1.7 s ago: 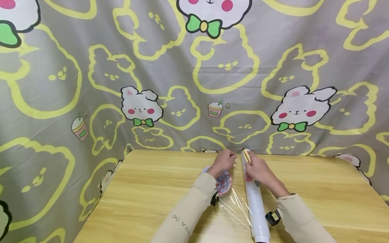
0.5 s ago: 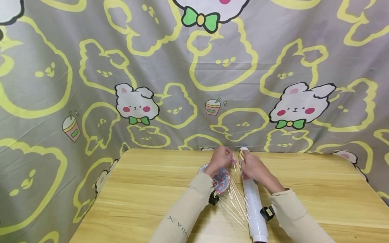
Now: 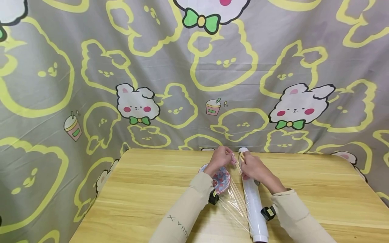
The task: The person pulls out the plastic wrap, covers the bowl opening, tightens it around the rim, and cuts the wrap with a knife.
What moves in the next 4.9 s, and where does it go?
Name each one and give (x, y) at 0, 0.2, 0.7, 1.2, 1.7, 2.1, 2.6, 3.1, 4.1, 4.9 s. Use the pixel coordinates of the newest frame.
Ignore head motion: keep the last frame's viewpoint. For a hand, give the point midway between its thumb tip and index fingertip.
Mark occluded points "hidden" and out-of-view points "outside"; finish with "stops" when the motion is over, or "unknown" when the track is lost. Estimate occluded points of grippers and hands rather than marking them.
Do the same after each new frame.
yellow utility knife: (243, 159) (244, 160) (244, 163) (245, 169) (247, 173) (248, 176) (248, 182) (248, 190) (248, 211) (250, 229)
right hand: (245, 158) (244, 159) (244, 163) (244, 169) (245, 177) (247, 176) (246, 183) (247, 190) (244, 213) (248, 235)

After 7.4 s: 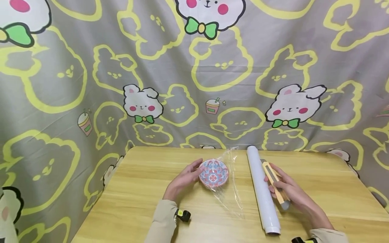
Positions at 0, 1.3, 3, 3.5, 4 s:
yellow utility knife: (275, 184) (287, 183) (299, 191) stops
left hand: (203, 165) (206, 174) stops
right hand: (274, 174) (287, 173) (301, 180) (253, 175) (234, 183)

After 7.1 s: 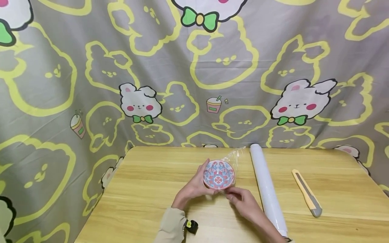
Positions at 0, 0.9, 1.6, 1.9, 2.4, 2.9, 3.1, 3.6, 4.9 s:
white roll of plastic wrap: (266, 188) (266, 188) (276, 190) stops
right hand: (227, 196) (238, 185) (245, 185) (248, 184) (239, 184) (236, 187) (232, 189) (240, 183) (248, 177)

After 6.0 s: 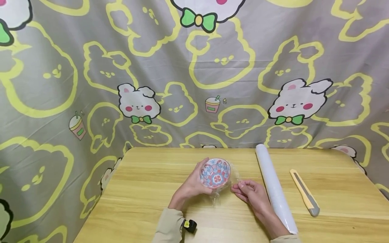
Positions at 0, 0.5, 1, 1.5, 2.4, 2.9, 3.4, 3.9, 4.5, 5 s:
blue and pink patterned bowl: (215, 173) (218, 177) (221, 179) (221, 178) (221, 177) (222, 178) (223, 178) (222, 178) (225, 179) (226, 178)
left hand: (211, 176) (212, 179) (215, 180) (216, 181) (217, 179) (215, 180) (217, 182) (215, 178) (221, 183) (220, 183)
right hand: (240, 185) (246, 174) (238, 177) (241, 179) (235, 192) (235, 189) (236, 189) (232, 193) (235, 190) (235, 192)

